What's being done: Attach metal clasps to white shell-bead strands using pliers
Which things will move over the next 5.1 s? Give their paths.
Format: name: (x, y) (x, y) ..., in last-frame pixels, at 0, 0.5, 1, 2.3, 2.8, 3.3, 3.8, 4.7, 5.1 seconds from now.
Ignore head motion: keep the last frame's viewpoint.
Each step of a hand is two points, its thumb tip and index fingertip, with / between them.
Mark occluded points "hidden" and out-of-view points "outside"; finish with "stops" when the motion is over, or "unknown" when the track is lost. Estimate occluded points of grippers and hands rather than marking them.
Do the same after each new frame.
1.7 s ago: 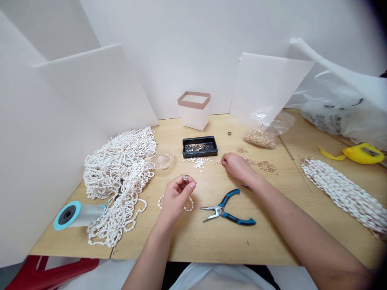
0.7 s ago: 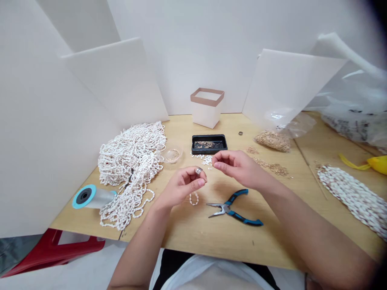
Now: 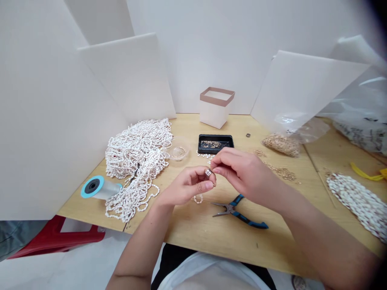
blue and black needle-nose pliers: (232, 209) (232, 209) (232, 209) (234, 209) (235, 174) (227, 174) (229, 173) (235, 172) (239, 170)
single white shell-bead strand: (198, 199) (197, 200) (198, 199) (196, 197) (190, 198) (188, 198) (189, 198) (190, 200) (190, 201)
left hand: (217, 185)/(211, 187) (214, 186)/(208, 188) (204, 189)/(201, 189) (195, 185)/(193, 185) (191, 187)/(189, 189) (189, 187)/(187, 187) (189, 188)/(187, 188) (192, 190)/(191, 190) (196, 190)/(194, 188)
right hand: (218, 166)/(214, 173) (215, 168)/(212, 174) (212, 168)/(204, 172) (243, 214)/(235, 202) (241, 184)/(233, 169) (234, 185)/(225, 169) (238, 184)/(229, 167) (245, 184)/(235, 167) (252, 181)/(238, 166)

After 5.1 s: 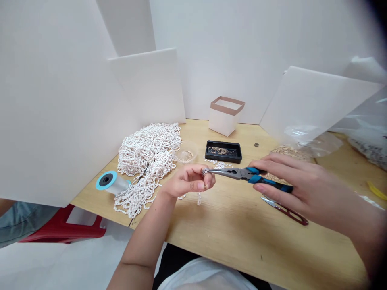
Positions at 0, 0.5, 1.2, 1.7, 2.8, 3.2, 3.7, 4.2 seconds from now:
blue and black needle-nose pliers: (247, 174) (244, 174) (245, 173) (246, 175) (244, 175) (242, 176) (235, 181) (228, 183)
left hand: (206, 189)/(203, 188) (200, 187)/(198, 189) (198, 185)/(195, 189) (212, 171)/(211, 171) (214, 164)/(211, 168) (210, 163)/(208, 166) (209, 161)/(207, 164) (208, 160)/(205, 163)
right hand: (259, 187)/(247, 172) (257, 185)/(246, 169) (258, 180)/(249, 167) (253, 184)/(242, 171) (250, 183)/(240, 173) (247, 184)/(236, 175) (239, 188)/(229, 188) (239, 187)/(223, 197)

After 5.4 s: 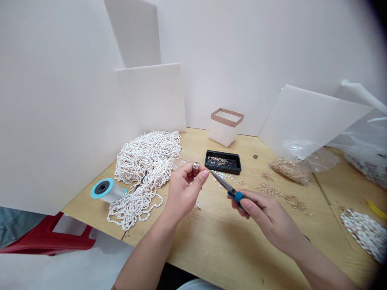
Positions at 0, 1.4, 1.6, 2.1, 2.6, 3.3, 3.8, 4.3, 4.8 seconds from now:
blue and black needle-nose pliers: (235, 193) (240, 191) (240, 191) (244, 191) (242, 189) (240, 184) stops
right hand: (240, 200)/(233, 205) (245, 201)/(238, 190) (245, 201)/(238, 190) (249, 202)/(243, 189) (247, 199)/(240, 189) (250, 195)/(250, 180) (248, 192)/(249, 178) stops

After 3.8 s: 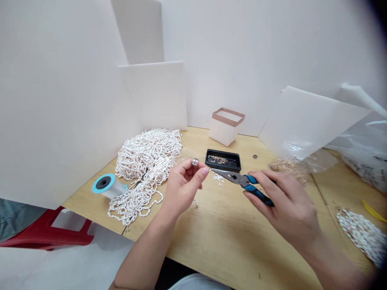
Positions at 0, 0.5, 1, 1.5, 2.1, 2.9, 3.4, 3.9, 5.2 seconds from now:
blue and black needle-nose pliers: (243, 180) (241, 181) (243, 180) (239, 181) (237, 182) (241, 185) (242, 190) (241, 193) (244, 187)
left hand: (210, 168)/(207, 173) (214, 166)/(209, 173) (212, 169)/(209, 176) (211, 164)/(208, 170) (209, 164)/(205, 169) (209, 165)/(207, 167) (212, 169)/(210, 172) (214, 171)/(212, 175) (215, 174)/(214, 182)
right hand: (249, 189)/(251, 175) (245, 190)/(249, 175) (248, 190)/(251, 173) (245, 191)/(246, 174) (242, 191)/(245, 175) (246, 195)/(239, 182) (249, 196)/(242, 205) (249, 197)/(244, 212) (253, 196)/(239, 188)

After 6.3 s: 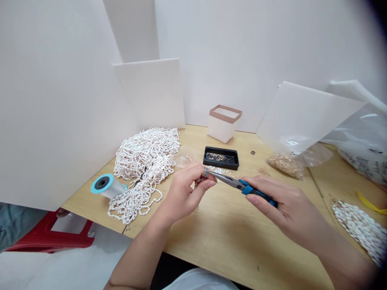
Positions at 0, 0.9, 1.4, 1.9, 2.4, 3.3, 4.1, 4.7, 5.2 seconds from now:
blue and black needle-nose pliers: (242, 186) (248, 184) (239, 197) (239, 197) (239, 199) (240, 195) (251, 181) (247, 179) (247, 179)
left hand: (214, 181)/(213, 186) (221, 183)/(217, 188) (219, 172)/(217, 175) (219, 171)/(216, 175) (219, 172)/(216, 176) (218, 171)/(217, 176) (207, 176)/(216, 180) (208, 166)/(208, 167) (207, 166)/(207, 167)
right hand: (246, 196)/(237, 184) (255, 195)/(246, 179) (251, 201)/(234, 214) (253, 200)/(231, 213) (253, 200)/(231, 215) (250, 197)/(231, 207) (257, 190)/(247, 190) (255, 193)/(254, 172) (257, 190)/(261, 168)

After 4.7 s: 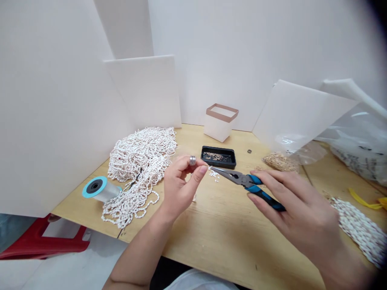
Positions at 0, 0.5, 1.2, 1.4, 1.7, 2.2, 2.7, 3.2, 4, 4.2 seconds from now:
blue and black needle-nose pliers: (246, 180) (246, 180) (246, 180) (245, 179) (245, 179) (243, 177) (238, 170) (231, 176) (233, 171) (235, 171)
left hand: (206, 168)/(205, 169) (205, 168)/(204, 168) (204, 167)/(204, 164) (205, 167)/(205, 164) (205, 167)/(205, 165) (205, 165)/(206, 164) (204, 159)/(202, 159) (211, 159)/(208, 162) (206, 160)/(203, 162) (207, 161)/(204, 164)
right hand: (254, 194)/(253, 173) (256, 190)/(260, 169) (255, 193)/(260, 172) (255, 193)/(261, 172) (254, 192)/(261, 174) (253, 192)/(257, 170) (250, 181)/(248, 167) (234, 179)/(227, 186) (239, 179)/(235, 169) (241, 180)/(238, 168)

